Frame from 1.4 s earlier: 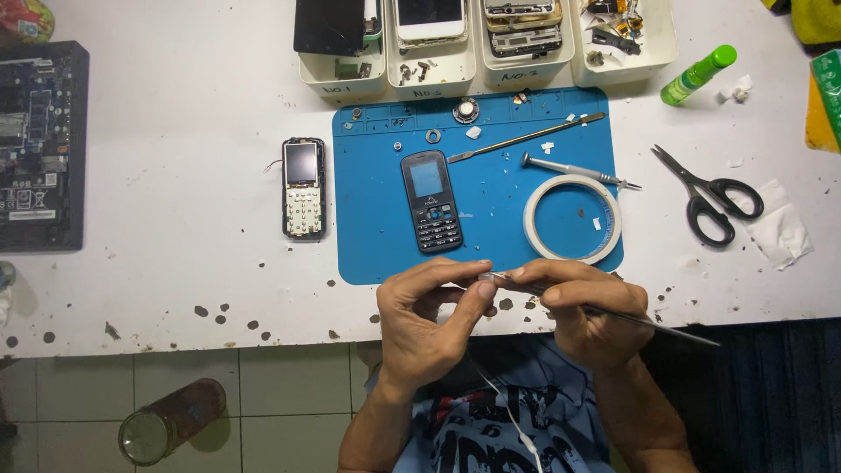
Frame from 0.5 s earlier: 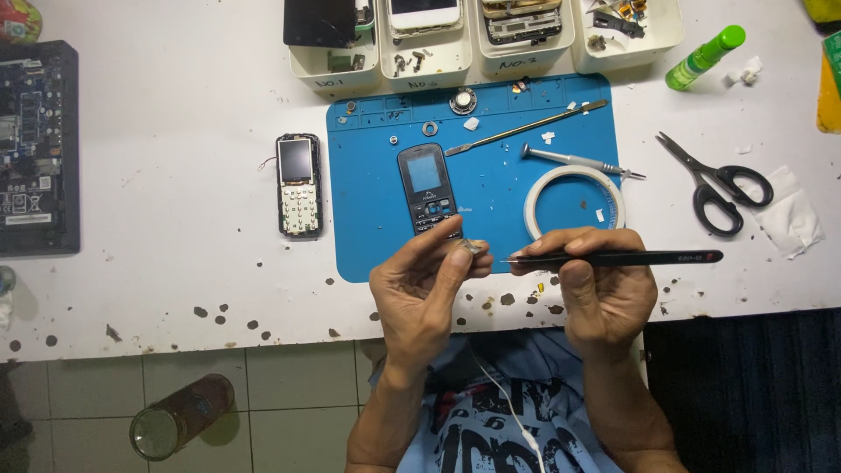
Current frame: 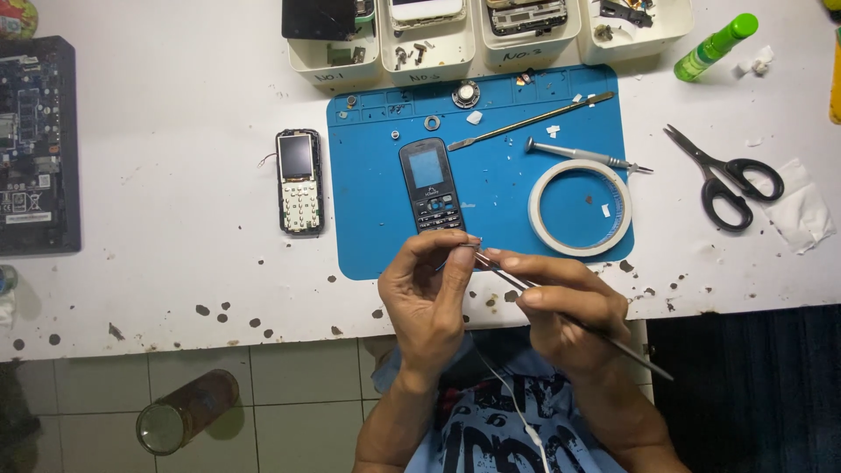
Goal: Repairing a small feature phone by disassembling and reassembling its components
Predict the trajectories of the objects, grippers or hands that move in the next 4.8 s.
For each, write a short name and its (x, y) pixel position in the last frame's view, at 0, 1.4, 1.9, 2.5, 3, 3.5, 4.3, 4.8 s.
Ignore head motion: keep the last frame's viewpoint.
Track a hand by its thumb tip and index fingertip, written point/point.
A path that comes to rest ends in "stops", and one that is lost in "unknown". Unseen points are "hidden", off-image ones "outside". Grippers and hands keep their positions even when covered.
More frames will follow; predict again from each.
black tweezers: (573, 317) (537, 329) (533, 333) (547, 337) (585, 313) (569, 319) (567, 328) (567, 326)
left hand: (463, 247)/(462, 240) (466, 249)/(457, 240) (460, 254)/(452, 247) (467, 258)/(461, 249) stops
right hand: (517, 299)/(523, 306) (512, 302)/(483, 302) (512, 308)/(471, 318) (512, 314)/(486, 316) (542, 294)/(533, 294) (518, 297)/(516, 302) (521, 298)/(510, 313) (529, 301)/(510, 316)

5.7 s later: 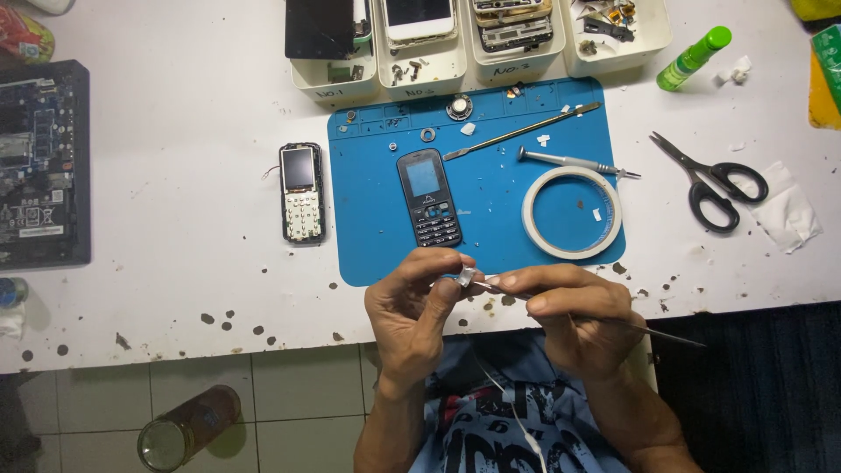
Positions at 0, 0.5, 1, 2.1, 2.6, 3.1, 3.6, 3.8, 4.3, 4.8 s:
small black keypad button piece: (465, 277) (463, 278) (466, 277) (463, 275) (467, 279) (473, 292) stops
white tape backing scrap: (467, 276) (464, 278) (467, 275) (464, 275) (469, 277) (475, 290) stops
left hand: (452, 280)/(456, 261) (453, 279)/(459, 265) (453, 278)/(460, 264) (450, 276)/(460, 265) (461, 285)/(465, 265) (472, 299)/(462, 290) (473, 305)/(449, 274) (475, 304)/(450, 268) stops

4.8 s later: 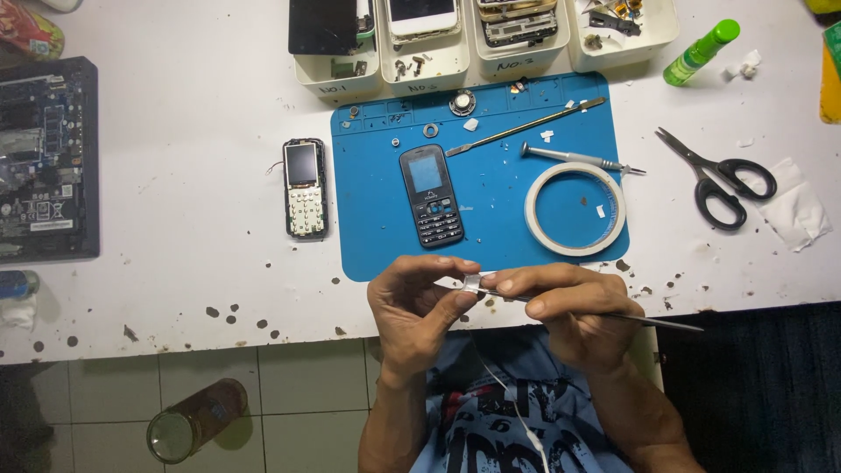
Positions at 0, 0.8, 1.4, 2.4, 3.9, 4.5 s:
left hand: (474, 292)/(451, 263) (475, 288)/(458, 253) (472, 287)/(454, 255) (478, 293)/(463, 264) (469, 288)/(462, 277) (470, 300)/(458, 280)
right hand: (535, 308)/(526, 321) (525, 302)/(523, 304) (523, 301)/(520, 300) (538, 306)/(523, 323) (529, 301)/(520, 303) (536, 318)/(525, 328)

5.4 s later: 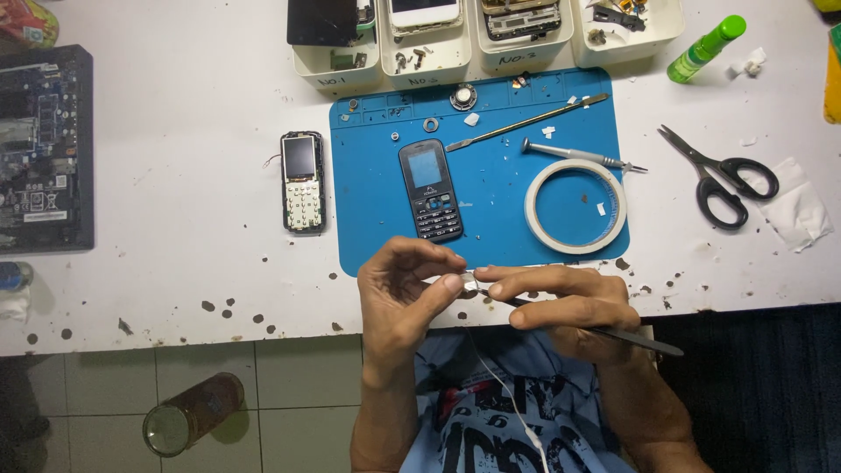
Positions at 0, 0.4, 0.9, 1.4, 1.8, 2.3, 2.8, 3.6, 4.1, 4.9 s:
black tweezers: (581, 323) (584, 321) (818, 127) (813, 70) (800, 75) (781, 58) (701, 109) (690, 114) stops
small black keypad button piece: (467, 281) (456, 265) (439, 259) (440, 260) (439, 260) (436, 260) (422, 260) (446, 254) (462, 242) (462, 235)
white tape backing scrap: (469, 282) (473, 292) (652, 145) (690, 93) (690, 106) (658, 96) stops
left hand: (459, 281)/(444, 256) (448, 264)/(427, 241) (437, 263)/(417, 243) (437, 264)/(422, 243) (436, 263)/(423, 242) (435, 263)/(421, 241) (413, 261)/(388, 233) (438, 262)/(412, 243) (454, 276)/(427, 229) (462, 244)/(419, 224)
right hand: (529, 314)/(510, 331) (529, 312)/(513, 329) (726, 133)/(721, 124) (741, 80)/(737, 72) (734, 90)/(739, 81) (719, 87)/(722, 77) (703, 119)/(707, 96) (473, 287)/(458, 249) (495, 251)/(471, 242) (478, 237)/(466, 220)

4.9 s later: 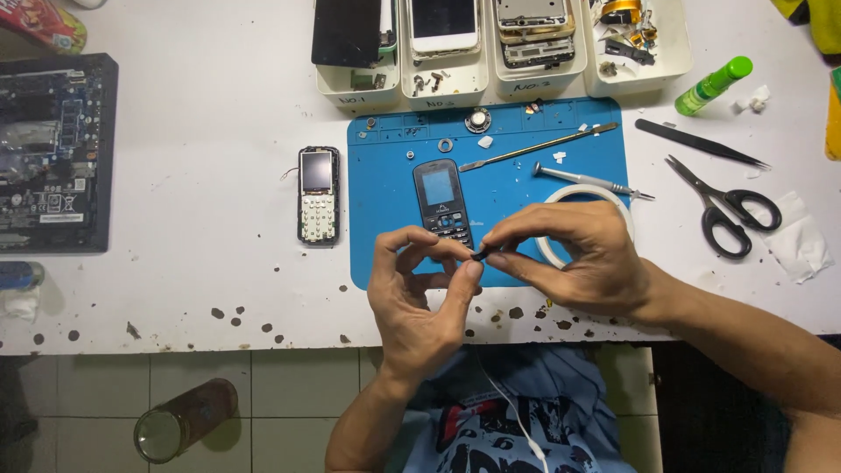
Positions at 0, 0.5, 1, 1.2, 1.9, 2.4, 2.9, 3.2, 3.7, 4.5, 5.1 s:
small black keypad button piece: (480, 255) (479, 255) (488, 224) (493, 207) (460, 206) (457, 216) stops
left hand: (480, 263)/(438, 242) (480, 266)/(469, 250) (450, 257)/(443, 245) (397, 259)/(404, 251) (436, 267)/(438, 196) (438, 264)/(439, 207) (438, 266)/(440, 207) (437, 265)/(443, 211) (436, 265)/(442, 217) (438, 266)/(441, 188) (438, 266)/(446, 206)
right hand: (495, 257)/(485, 240) (492, 253)/(482, 239) (505, 222)/(493, 218) (507, 204)/(496, 200) (464, 211)/(458, 203) (459, 218)/(467, 202) (456, 216)/(469, 200) (456, 218)/(468, 195) stops

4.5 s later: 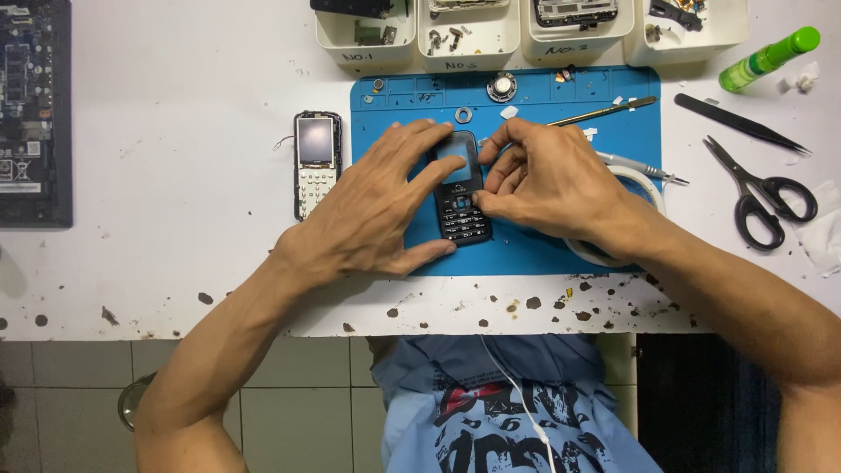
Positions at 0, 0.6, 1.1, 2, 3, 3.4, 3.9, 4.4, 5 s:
black phone front housing with keypad: (461, 188) (461, 188) (461, 191) (483, 154) (484, 144) (475, 132) (475, 156) (458, 197) (473, 222)
left hand: (453, 251)/(462, 164) (454, 252)/(466, 185) (453, 252)/(453, 176) (463, 192)/(447, 131) (478, 162)/(470, 142) (462, 149)/(461, 134) (483, 187)/(480, 141) (489, 203)/(467, 189) (499, 221)/(485, 216)
right hand: (482, 201)/(482, 167) (480, 201)/(487, 169) (472, 203)/(479, 152) (501, 183)/(485, 162) (511, 171)/(513, 119) (524, 174)/(514, 123) (511, 195)/(497, 153) (534, 162)/(510, 146) (514, 196)/(502, 141)

